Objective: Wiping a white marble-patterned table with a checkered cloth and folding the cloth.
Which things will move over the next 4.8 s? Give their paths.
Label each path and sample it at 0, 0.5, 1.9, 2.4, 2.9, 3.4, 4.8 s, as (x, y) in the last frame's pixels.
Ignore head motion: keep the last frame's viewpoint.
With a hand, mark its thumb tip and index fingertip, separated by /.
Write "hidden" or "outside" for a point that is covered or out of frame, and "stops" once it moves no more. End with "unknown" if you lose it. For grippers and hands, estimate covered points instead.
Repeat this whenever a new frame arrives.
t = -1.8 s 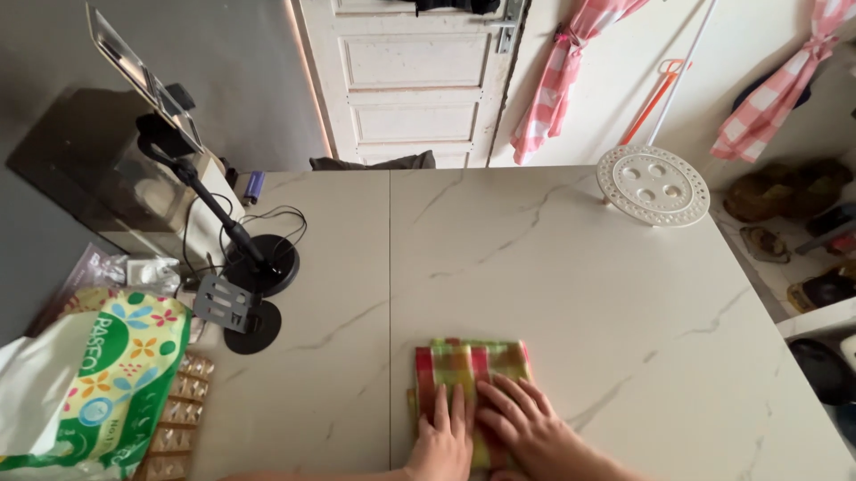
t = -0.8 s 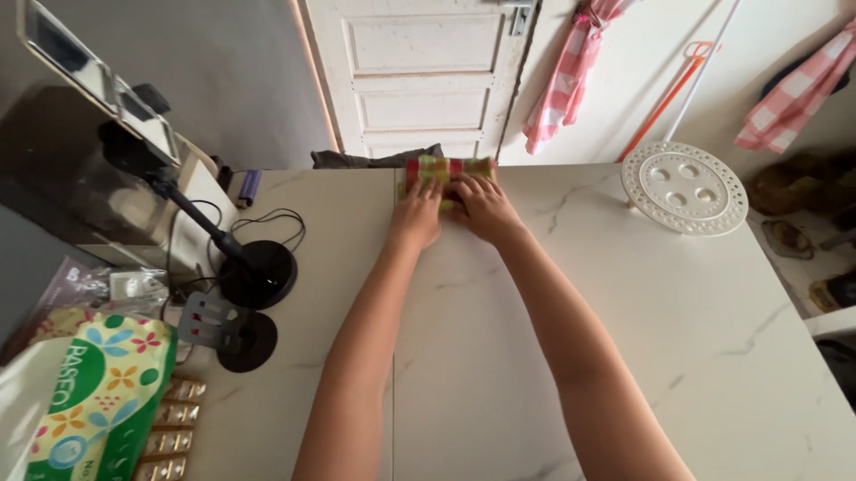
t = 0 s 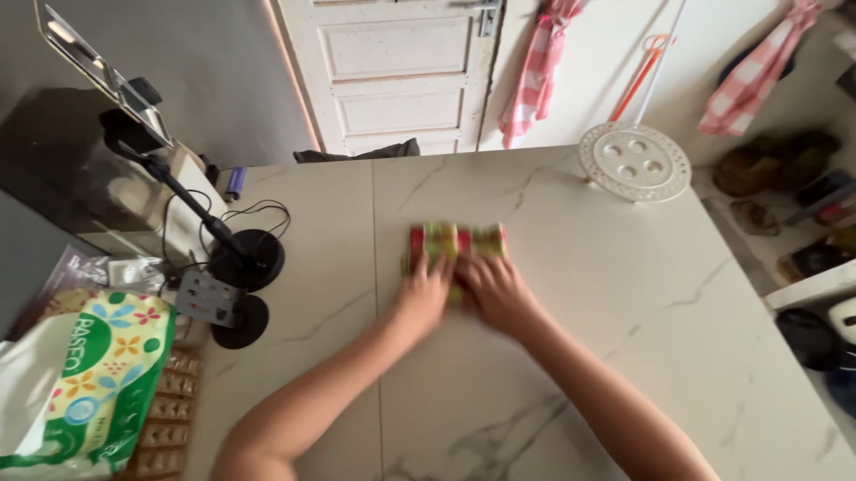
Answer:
red and green checkered cloth: (456, 258) (526, 326) (591, 325) (672, 296) (733, 269) (698, 355) (421, 261)
left hand: (436, 299)/(446, 258) (519, 385)/(514, 336) (573, 386)/(582, 328) (642, 347)/(661, 296) (657, 315)/(665, 257) (431, 285)/(429, 261) (349, 272)/(337, 233)
right hand: (463, 295)/(460, 265) (531, 386)/(534, 335) (574, 365)/(590, 324) (642, 330)/(674, 290) (702, 287)/(752, 262) (656, 376)/(708, 343) (423, 309)/(421, 255)

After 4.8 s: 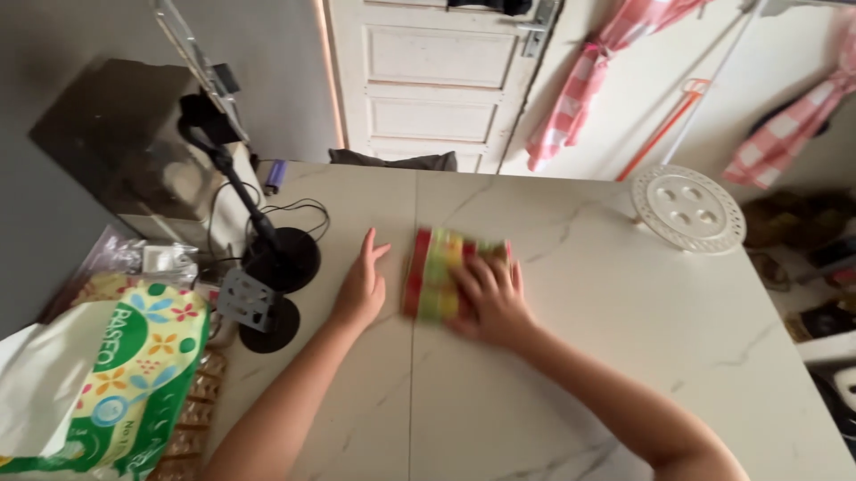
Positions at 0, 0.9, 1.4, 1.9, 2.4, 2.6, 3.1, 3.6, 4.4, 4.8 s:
red and green checkered cloth: (455, 274) (581, 311) (542, 205) (462, 206) (590, 339) (786, 390) (519, 394) (655, 316) (511, 389) (517, 215)
left hand: (376, 273)/(372, 232) (382, 275)/(384, 231) (384, 280)/(389, 239) (390, 279)/(397, 238) (387, 277)/(399, 246) (387, 277)/(403, 253) (387, 275)/(403, 254) (384, 278)/(401, 257) (390, 275)/(401, 256) (392, 277)/(400, 248)
right hand: (449, 323)/(458, 267) (564, 354)/(593, 313) (530, 236)/(550, 197) (447, 243)/(470, 197) (576, 385)/(591, 338) (738, 394)/(787, 399) (512, 458)/(523, 391) (626, 341)/(652, 309) (509, 453)/(511, 388) (502, 245)/(519, 207)

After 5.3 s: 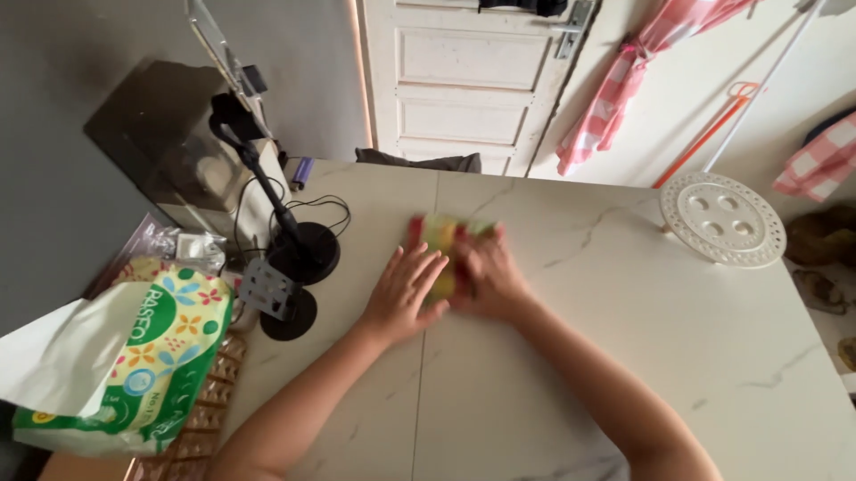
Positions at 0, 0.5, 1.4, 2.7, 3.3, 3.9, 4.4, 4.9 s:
red and green checkered cloth: (452, 257) (471, 364) (487, 262) (514, 366) (428, 219) (538, 315) (438, 238) (508, 261)
left hand: (441, 300)/(442, 261) (486, 420)/(514, 363) (499, 272)/(490, 232) (534, 429)/(552, 381) (462, 245)/(453, 199) (574, 379)/(582, 318) (466, 256)/(453, 216) (538, 294)/(522, 241)
right hand: (448, 302)/(455, 245) (567, 317)/(558, 318) (602, 295)/(588, 299) (617, 289)/(613, 285) (615, 289)/(610, 285) (627, 289)/(623, 286) (624, 287)/(617, 287) (601, 303)/(594, 302)

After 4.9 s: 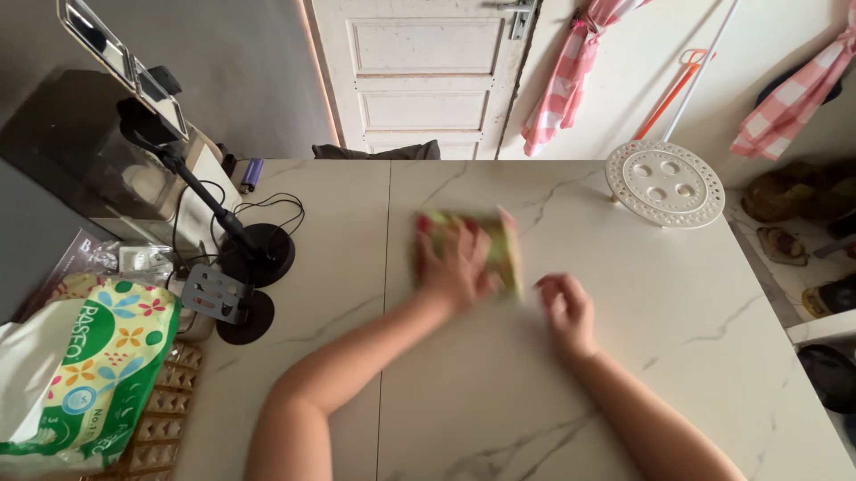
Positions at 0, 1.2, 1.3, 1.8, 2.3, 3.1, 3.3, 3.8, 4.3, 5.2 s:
red and green checkered cloth: (467, 251) (504, 238) (538, 277) (373, 181) (549, 270) (466, 376) (471, 357) (410, 225) (361, 341) (377, 270)
left hand: (499, 281)/(480, 230) (525, 270)/(518, 222) (537, 308)/(549, 259) (391, 185)/(368, 162) (551, 295)/(558, 256) (449, 454)/(453, 376) (442, 412)/(456, 356) (390, 279)/(400, 208) (372, 397)/(375, 348) (377, 288)/(375, 261)
right hand: (555, 284)/(549, 284) (495, 400)/(497, 398) (469, 458)/(488, 449) (459, 403)/(478, 401) (483, 371)/(481, 376) (495, 447)/(462, 387) (478, 430)/(458, 369) (395, 274)/(396, 222) (401, 405)/(354, 342) (395, 317)/(393, 253)

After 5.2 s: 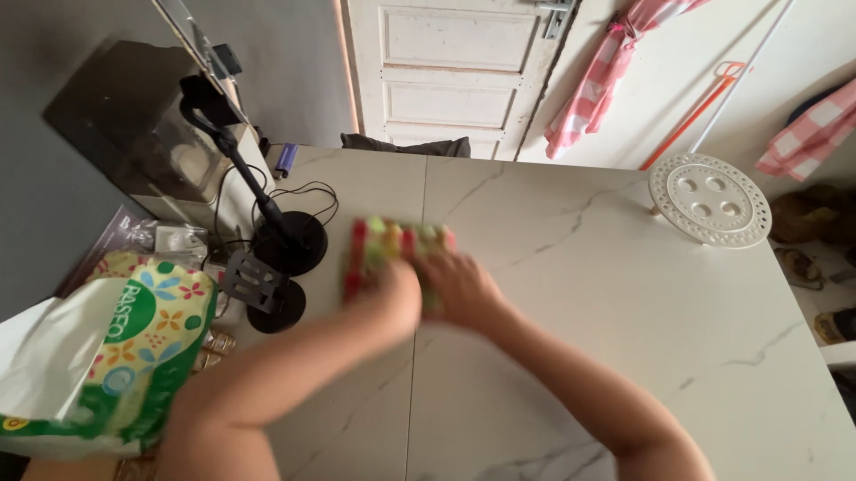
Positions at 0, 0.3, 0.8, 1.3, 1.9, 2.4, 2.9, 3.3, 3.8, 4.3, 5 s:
red and green checkered cloth: (399, 267) (441, 362) (458, 327) (450, 416) (474, 251) (552, 233) (385, 440) (584, 200) (638, 370) (755, 334) (583, 205)
left hand: (395, 285)/(394, 257) (433, 359)/(433, 323) (382, 336)/(357, 265) (355, 347)/(337, 275) (356, 359)/(336, 281) (353, 361)/(337, 282) (360, 359)/(350, 281) (350, 365)/(334, 285) (363, 355)/(356, 283) (429, 282)/(428, 252) (417, 279)/(422, 253)
right hand: (417, 316)/(419, 252) (456, 434)/(459, 344) (479, 357)/(463, 318) outside/(373, 477) (429, 265)/(439, 223) (554, 260)/(574, 207) outside (559, 204)/(562, 183) (648, 429)/(629, 387) (718, 339)/(725, 312) (548, 204)/(563, 183)

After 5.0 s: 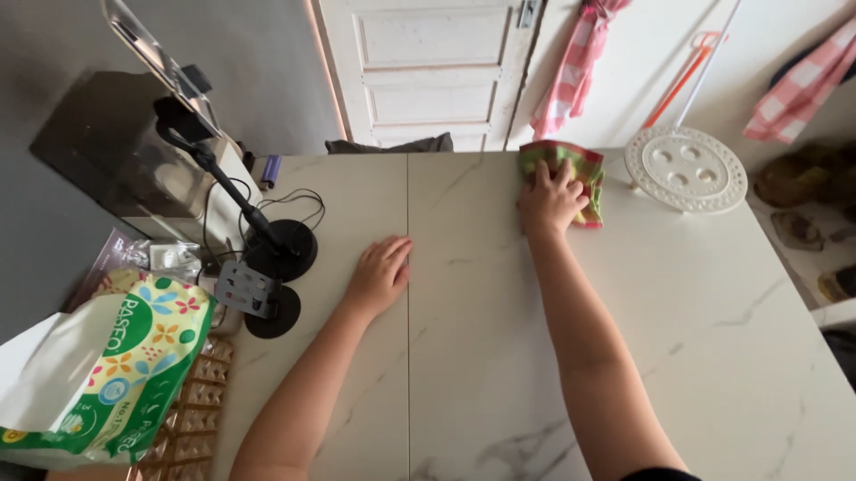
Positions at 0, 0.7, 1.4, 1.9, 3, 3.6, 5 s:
red and green checkered cloth: (562, 183) (779, 313) (468, 360) (566, 282) (475, 405) (532, 313) (586, 271)
right hand: (528, 185)/(540, 163) (736, 315)/(750, 290) (486, 402)/(458, 384) (549, 325)/(548, 294) (492, 448)/(472, 445) (524, 356)/(514, 315) (563, 298)/(571, 262)

